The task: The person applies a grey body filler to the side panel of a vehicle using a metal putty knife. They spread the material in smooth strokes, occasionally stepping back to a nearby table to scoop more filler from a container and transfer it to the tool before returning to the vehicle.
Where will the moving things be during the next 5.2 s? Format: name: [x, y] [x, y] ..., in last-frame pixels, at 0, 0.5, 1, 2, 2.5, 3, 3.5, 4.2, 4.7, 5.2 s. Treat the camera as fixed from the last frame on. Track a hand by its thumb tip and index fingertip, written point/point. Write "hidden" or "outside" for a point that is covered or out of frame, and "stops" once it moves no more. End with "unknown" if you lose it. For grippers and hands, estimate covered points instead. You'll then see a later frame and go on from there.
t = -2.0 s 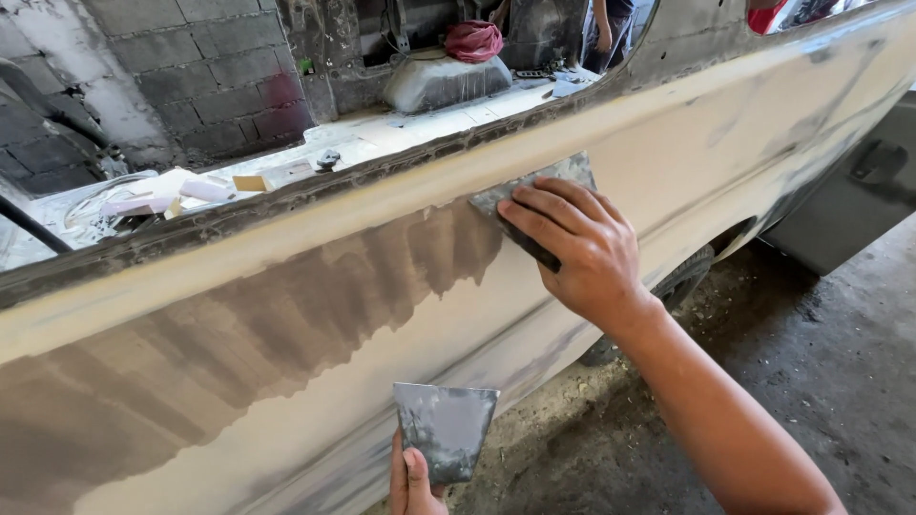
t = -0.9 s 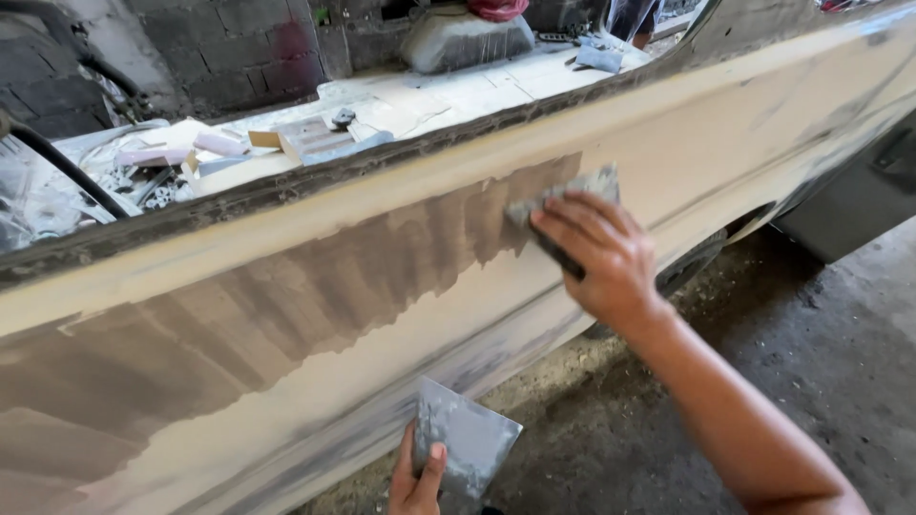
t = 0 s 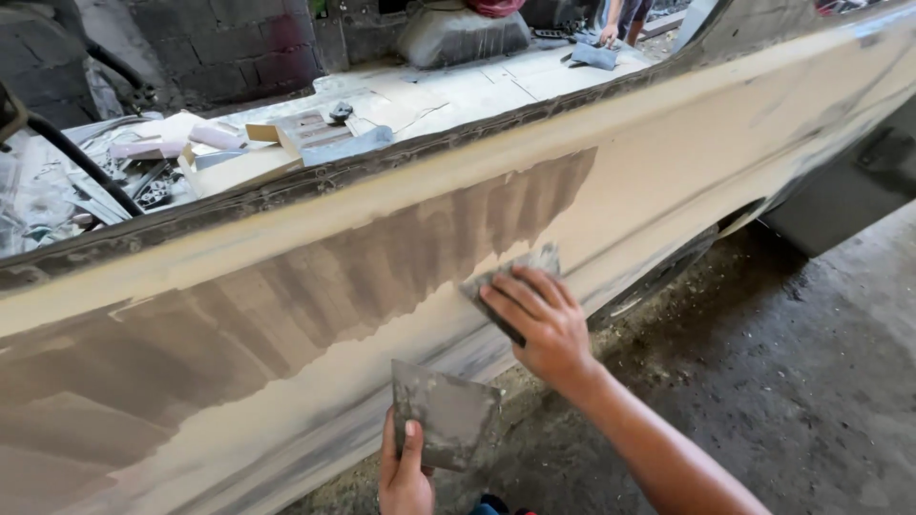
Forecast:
metal putty scraper with black grip: [512, 289] [511, 222] [492, 222] [468, 228] [503, 213] [552, 190] [611, 161] [614, 207] [617, 269] [587, 293]
metal putty scraper coated with grey filler: [442, 415] [446, 417] [445, 420] [432, 418] [422, 430] [430, 432] [463, 399] [509, 336] [510, 338] [497, 364]
left hand: [409, 417]/[402, 398] [407, 424]/[402, 408] [405, 426]/[407, 404] [395, 426]/[394, 406] [382, 444]/[380, 417] [395, 444]/[391, 416] [429, 406]/[421, 386] [478, 340]/[466, 325] [474, 346]/[463, 333] [447, 379]/[442, 366]
right hand: [509, 305]/[488, 287] [493, 248]/[476, 227] [480, 248]/[462, 227] [457, 257]/[437, 227] [500, 239]/[475, 211] [535, 219]/[516, 195] [604, 185]/[586, 166] [611, 224]/[597, 200] [603, 279]/[580, 260] [616, 282]/[604, 276]

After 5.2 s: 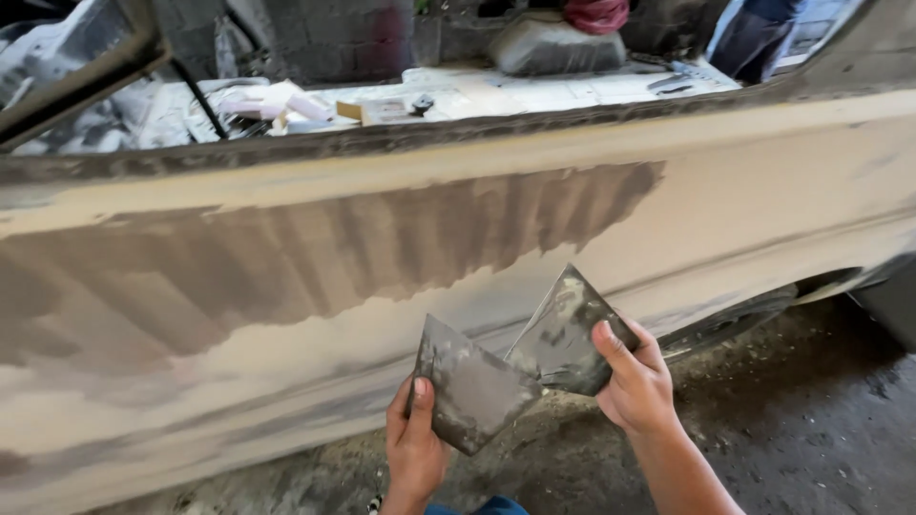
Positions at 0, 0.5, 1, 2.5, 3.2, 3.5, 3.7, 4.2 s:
metal putty scraper with black grip: [570, 336] [459, 417] [438, 462] outside outside outside outside outside
metal putty scraper coated with grey filler: [472, 386] [383, 417] [296, 439] outside outside outside outside outside
left hand: [416, 388]/[420, 374] [330, 413]/[358, 420] [224, 468]/[243, 442] outside outside outside outside outside
right hand: [603, 332]/[592, 323] [495, 407]/[482, 388] [466, 438]/[472, 418] outside outside outside outside outside

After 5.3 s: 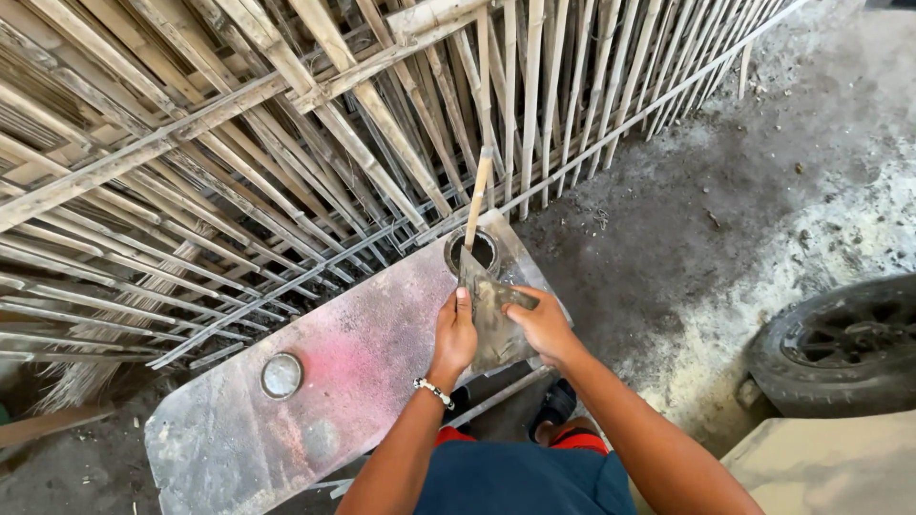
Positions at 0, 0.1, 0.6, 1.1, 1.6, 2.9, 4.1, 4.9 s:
metal putty scraper with black grip: [501, 320] [501, 324] [520, 301] [504, 292] [508, 330] [521, 265] hidden hidden
metal putty scraper coated with grey filler: [468, 283] [469, 284] [443, 294] [453, 302] [446, 287] [454, 305] [453, 301] [476, 304]
left hand: [463, 289]/[477, 291] [462, 289]/[474, 291] [412, 281]/[425, 290] [429, 293]/[436, 291] [425, 280]/[432, 281] [429, 298]/[438, 295] [438, 299]/[447, 304] [468, 305]/[468, 298]
right hand: [503, 308]/[499, 292] [504, 308]/[499, 294] [523, 293]/[524, 276] [510, 285]/[506, 271] [519, 312]/[511, 301] [535, 244]/[526, 241] [497, 305]/[488, 293] [517, 303]/[498, 292]

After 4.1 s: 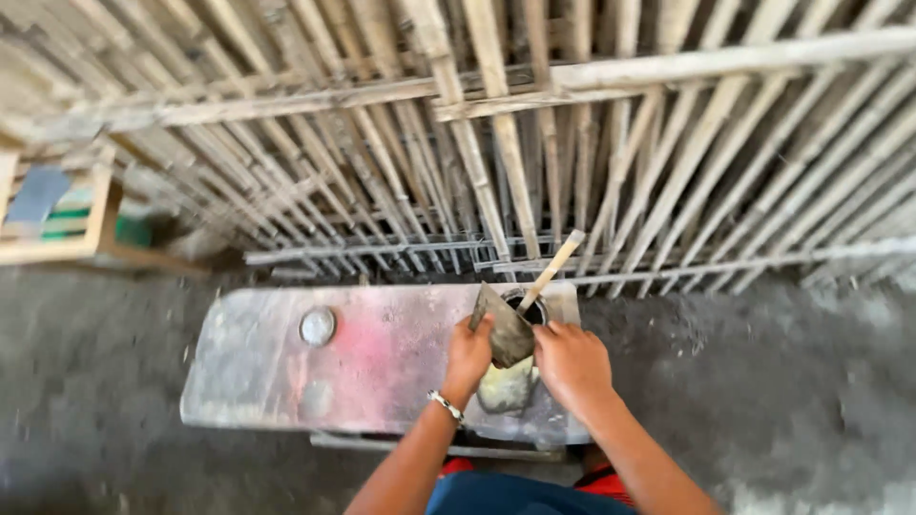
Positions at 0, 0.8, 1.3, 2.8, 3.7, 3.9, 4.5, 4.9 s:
metal putty scraper coated with grey filler: [501, 326] [520, 340] [518, 343] [514, 361] [516, 373] [518, 377] [528, 381] [538, 380]
left hand: [490, 317]/[494, 325] [512, 337]/[515, 331] [504, 350]/[520, 346] [506, 374]/[511, 364] [507, 388]/[515, 374] [510, 392]/[517, 377] [526, 385]/[527, 377] [543, 387]/[528, 379]
right hand: [538, 352]/[536, 338] [556, 361]/[545, 341] [570, 374]/[547, 362] [570, 370]/[543, 367] [578, 377]/[546, 367] [575, 369]/[549, 362] [566, 366]/[541, 355] [564, 373]/[537, 360]

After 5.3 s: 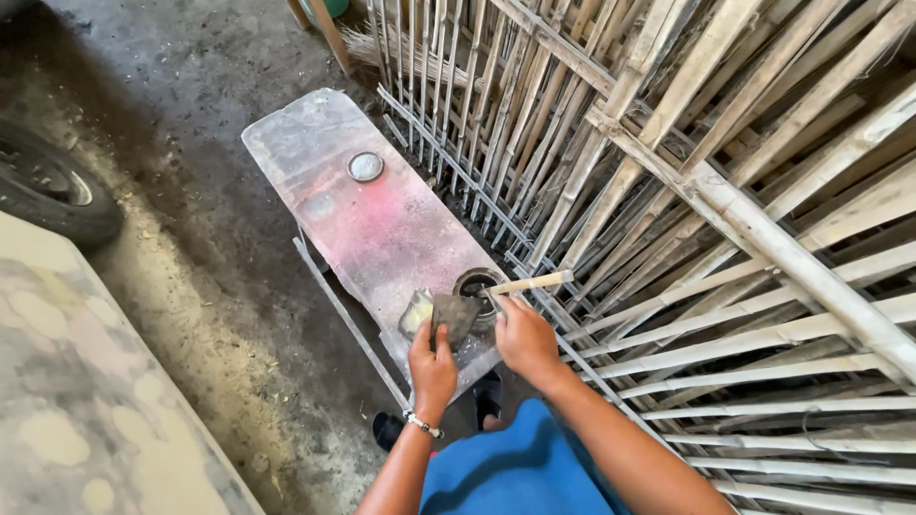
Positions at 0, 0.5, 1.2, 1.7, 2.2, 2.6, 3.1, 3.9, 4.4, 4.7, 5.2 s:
metal putty scraper with black grip: hidden hidden [518, 341] [521, 347] [530, 344] [539, 349] [526, 331] [539, 351] stops
metal putty scraper coated with grey filler: [454, 318] [452, 315] [419, 320] [437, 326] [433, 326] [434, 329] [437, 336] stops
wooden stirring stick: [527, 283] [527, 283] [527, 283] [527, 283] [527, 283] [527, 283] [511, 285] [521, 295] [514, 297] [530, 298] [520, 296]
left hand: [443, 325]/[445, 316] [444, 316]/[450, 306] [400, 322]/[394, 309] [414, 322]/[416, 313] [408, 324]/[412, 316] [409, 329]/[414, 322] [415, 335]/[422, 326] [414, 342]/[422, 334] [419, 340]/[417, 331] [418, 339]/[425, 329] [417, 338]/[415, 332]
right hand: [499, 316]/[495, 298] [504, 317]/[502, 301] [523, 327]/[518, 319] [525, 332]/[528, 318] [534, 319]/[530, 316] [539, 324]/[541, 316] [510, 289]/[509, 282] [520, 302]/[515, 287] [514, 303]/[515, 305] [534, 291]/[533, 296] [521, 305]/[522, 295]

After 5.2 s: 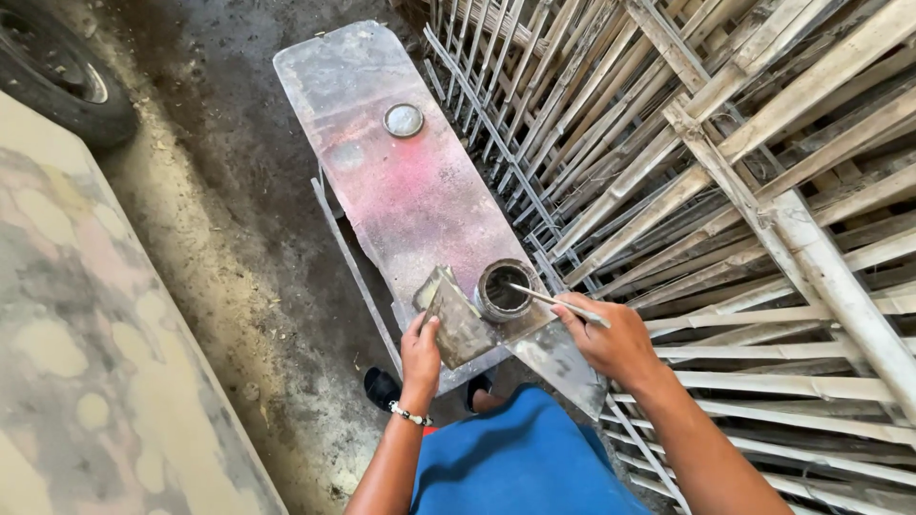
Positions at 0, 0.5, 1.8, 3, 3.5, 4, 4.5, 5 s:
metal putty scraper with black grip: [561, 362] [558, 350] [628, 400] [644, 453] [587, 366] [549, 345] [621, 343] [624, 408]
metal putty scraper coated with grey filler: [459, 322] [460, 322] [484, 296] [485, 286] [457, 297] [451, 303] [451, 304] [475, 294]
wooden stirring stick: [558, 303] [555, 295] [607, 317] [625, 364] [569, 300] [546, 289] [597, 290] [601, 320]
left hand: [434, 319]/[432, 310] [437, 321]/[433, 310] [441, 274]/[457, 268] [447, 261]/[463, 261] [416, 279]/[437, 280] [417, 286]/[434, 283] [413, 284]/[432, 284] [437, 268]/[457, 269]
right hand: [557, 312]/[558, 300] [555, 298]/[553, 301] [656, 334]/[637, 325] [648, 399]/[633, 365] [581, 316]/[574, 299] [539, 296]/[536, 288] [634, 291]/[622, 302] [641, 332]/[624, 319]

